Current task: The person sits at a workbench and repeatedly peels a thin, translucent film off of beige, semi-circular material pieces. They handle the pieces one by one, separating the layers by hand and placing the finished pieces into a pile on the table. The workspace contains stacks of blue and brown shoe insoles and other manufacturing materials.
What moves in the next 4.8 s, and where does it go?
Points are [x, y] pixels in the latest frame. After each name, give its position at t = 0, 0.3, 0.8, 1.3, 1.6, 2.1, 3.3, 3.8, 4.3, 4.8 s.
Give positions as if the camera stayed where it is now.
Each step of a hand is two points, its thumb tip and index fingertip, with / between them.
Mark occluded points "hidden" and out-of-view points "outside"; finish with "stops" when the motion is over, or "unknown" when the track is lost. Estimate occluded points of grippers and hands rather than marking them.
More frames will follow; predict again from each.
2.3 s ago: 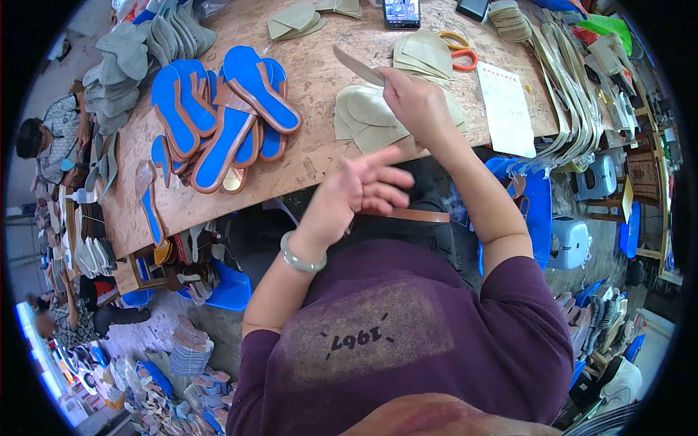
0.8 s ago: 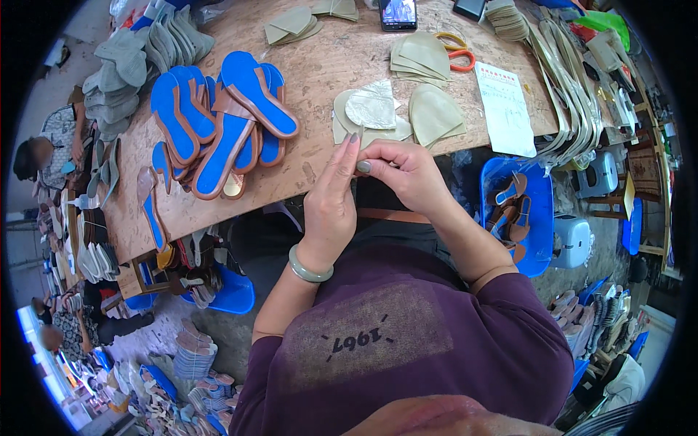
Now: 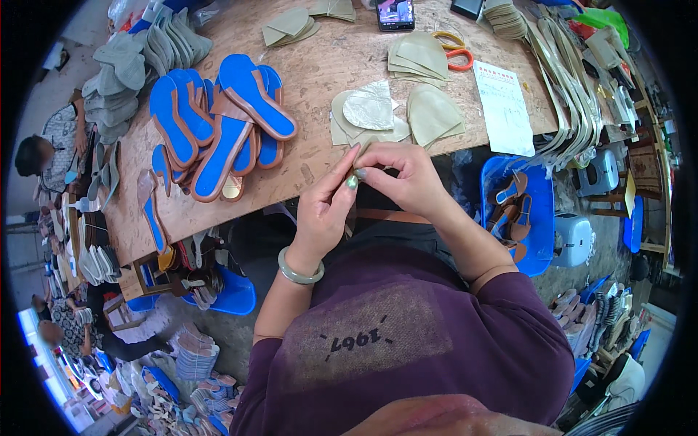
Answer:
beige semi-circular piece: [358, 159] [356, 159] [355, 157] [353, 136] [352, 154] [353, 173] [319, 161] [333, 131] [358, 154] [355, 147]
translucent film: hidden hidden hidden hidden hidden [361, 173] [356, 176] [432, 190] hidden hidden
left hand: [352, 182]/[356, 151] [347, 172]/[350, 154] [347, 174]/[349, 147] [347, 170]/[349, 141] [351, 173]/[350, 147] [341, 160]/[348, 147] [287, 140]/[297, 132] [299, 123]/[308, 115] [334, 141]/[350, 134] [338, 169]/[348, 152]
right hand: [363, 173]/[357, 167] [360, 173]/[357, 168] [358, 162]/[351, 160] [361, 157]/[353, 155] [360, 159]/[353, 157] [367, 172]/[363, 169] [374, 186]/[395, 191] [428, 196]/[441, 196] [385, 190]/[373, 169] [363, 175]/[359, 161]

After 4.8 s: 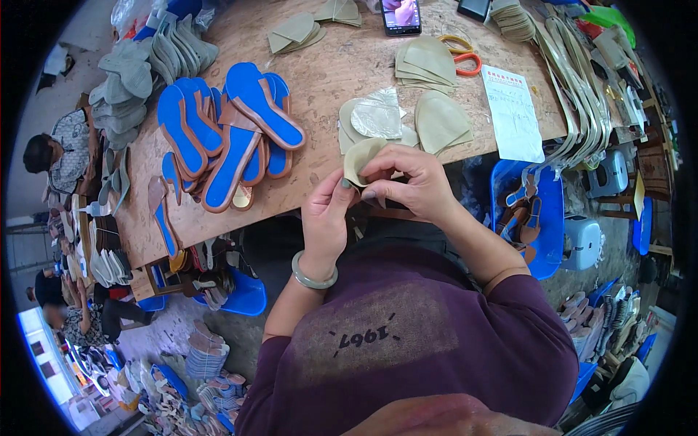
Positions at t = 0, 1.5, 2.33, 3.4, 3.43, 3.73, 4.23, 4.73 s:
beige semi-circular piece: [362, 159] [381, 154] [375, 174] [378, 156] [378, 156] [379, 161] [370, 156] [378, 169]
left hand: [346, 182]/[356, 163] [355, 187]/[358, 165] [363, 188]/[368, 166] [361, 189]/[366, 165] [361, 189]/[365, 165] [364, 181]/[364, 168] [352, 171]/[363, 163] [368, 186]/[370, 167]
right hand: [371, 187]/[366, 173] [371, 185]/[372, 171] [377, 178]/[373, 174] [377, 171]/[368, 169] [378, 171]/[368, 169] [374, 179]/[372, 176] [369, 188]/[368, 181] [366, 188]/[376, 199]

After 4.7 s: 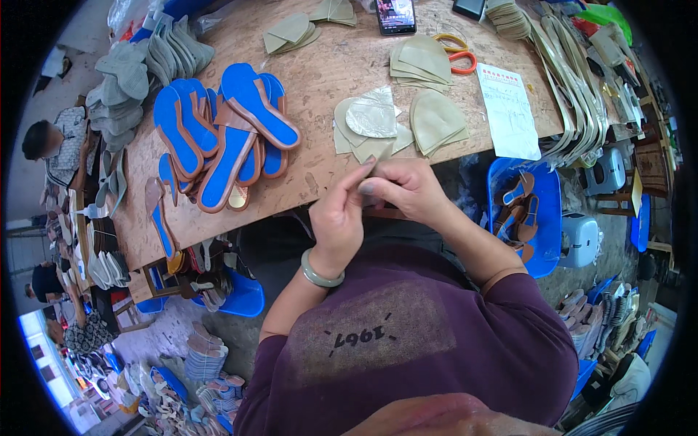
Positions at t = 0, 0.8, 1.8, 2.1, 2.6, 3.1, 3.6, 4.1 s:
beige semi-circular piece: [373, 166] [346, 165] [437, 118] stops
beige semi-circular piece: [371, 113] [371, 113] [366, 108] [345, 139] [365, 150] [374, 139] [360, 161] [349, 162]
left hand: [363, 183]/[365, 165] [326, 144]/[328, 137] [339, 160]/[345, 146] [327, 142]/[337, 123] [353, 173]/[364, 143] [357, 177]/[372, 146] [338, 164]/[350, 154] [333, 164]/[347, 151]
right hand: [362, 185]/[372, 196] [454, 192]/[463, 190] [379, 132]/[377, 116] [358, 172]/[353, 159] [374, 151]/[363, 152] [380, 157]/[373, 160] [369, 177]/[368, 177] [370, 183]/[368, 180]

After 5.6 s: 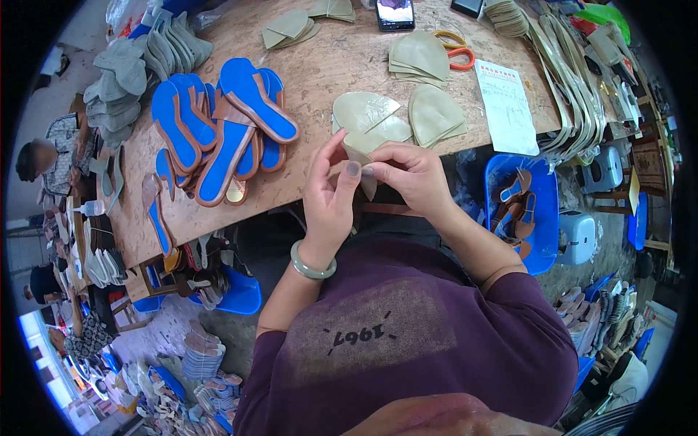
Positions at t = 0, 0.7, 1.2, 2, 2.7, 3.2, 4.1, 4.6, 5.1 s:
beige semi-circular piece: [364, 156] [359, 164] [364, 166] [374, 165] [406, 190] [355, 198] [363, 136] [371, 144] [365, 167]
beige semi-circular piece: hidden hidden hidden [397, 170] [419, 55] stops
left hand: [351, 161]/[342, 135] [355, 173]/[357, 138] [375, 186]/[362, 138] [370, 164]/[388, 156] [383, 174]/[390, 166] [363, 175]/[372, 153] [352, 157]/[360, 130] [361, 159]/[367, 131] [351, 158]/[354, 147]
right hand: [371, 170]/[364, 164] [373, 168]/[369, 166] [374, 171]/[370, 164] [403, 160]/[391, 143] [386, 166]/[376, 160] [335, 152]/[332, 136] [371, 147]/[360, 139] [376, 147]/[367, 145] [373, 164]/[370, 161]

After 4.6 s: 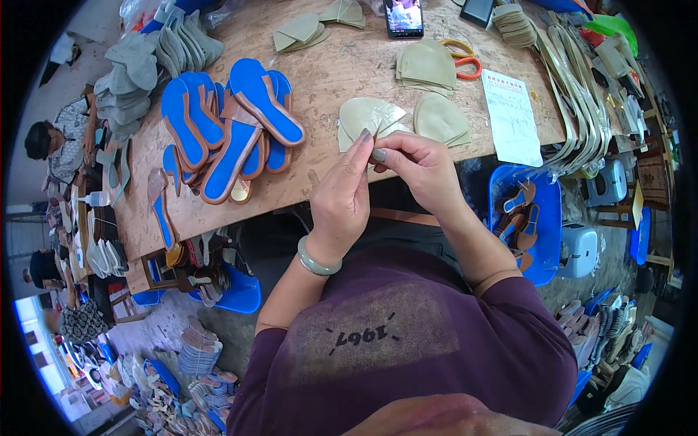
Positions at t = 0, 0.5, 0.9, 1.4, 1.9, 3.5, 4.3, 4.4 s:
beige semi-circular piece: [374, 150] [367, 173] [360, 179] [359, 184] [401, 190] [443, 120] stops
beige semi-circular piece: [370, 116] [370, 116] [370, 116] [370, 116] [370, 116] [371, 145] [358, 169] [356, 169]
translucent film: hidden hidden [369, 171] [387, 191] hidden hidden hidden hidden
left hand: [365, 165]/[371, 138] [355, 163]/[358, 153] [344, 159]/[361, 146] [343, 158]/[353, 148] [390, 172]/[394, 165] [359, 165]/[361, 132] [337, 157]/[351, 141] [332, 155]/[348, 139]
right hand: [380, 154]/[371, 151] [376, 170]/[373, 168] [380, 183]/[377, 179] [403, 190]/[411, 209] [439, 192]/[432, 171] [371, 153]/[366, 151] [380, 172]/[376, 167] [383, 170]/[378, 164]

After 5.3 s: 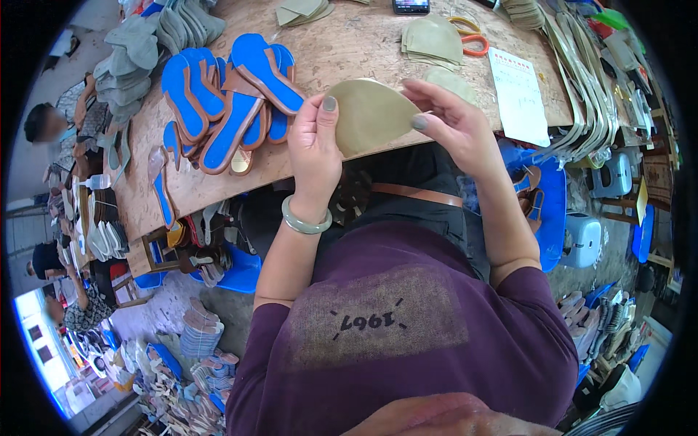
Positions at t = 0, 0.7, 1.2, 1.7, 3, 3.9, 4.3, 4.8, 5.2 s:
beige semi-circular piece: [371, 116] [367, 110] [359, 110] [375, 110] [368, 135] [369, 107] [379, 108] [369, 142] [356, 135]
left hand: [329, 102]/[341, 97] [353, 126]/[368, 118] [340, 135]/[333, 111] [368, 146]/[360, 115] [358, 129]/[374, 124] [358, 142]/[361, 113] [366, 144]/[365, 117] [359, 137]/[358, 126] [335, 127]/[347, 122]
right hand: [413, 114]/[408, 103] [379, 135]/[374, 113] [358, 134]/[352, 125] [372, 130]/[370, 129] [397, 91]/[387, 70] [371, 133]/[366, 125] [377, 133]/[370, 129] [374, 140]/[372, 135] [377, 139]/[373, 140]

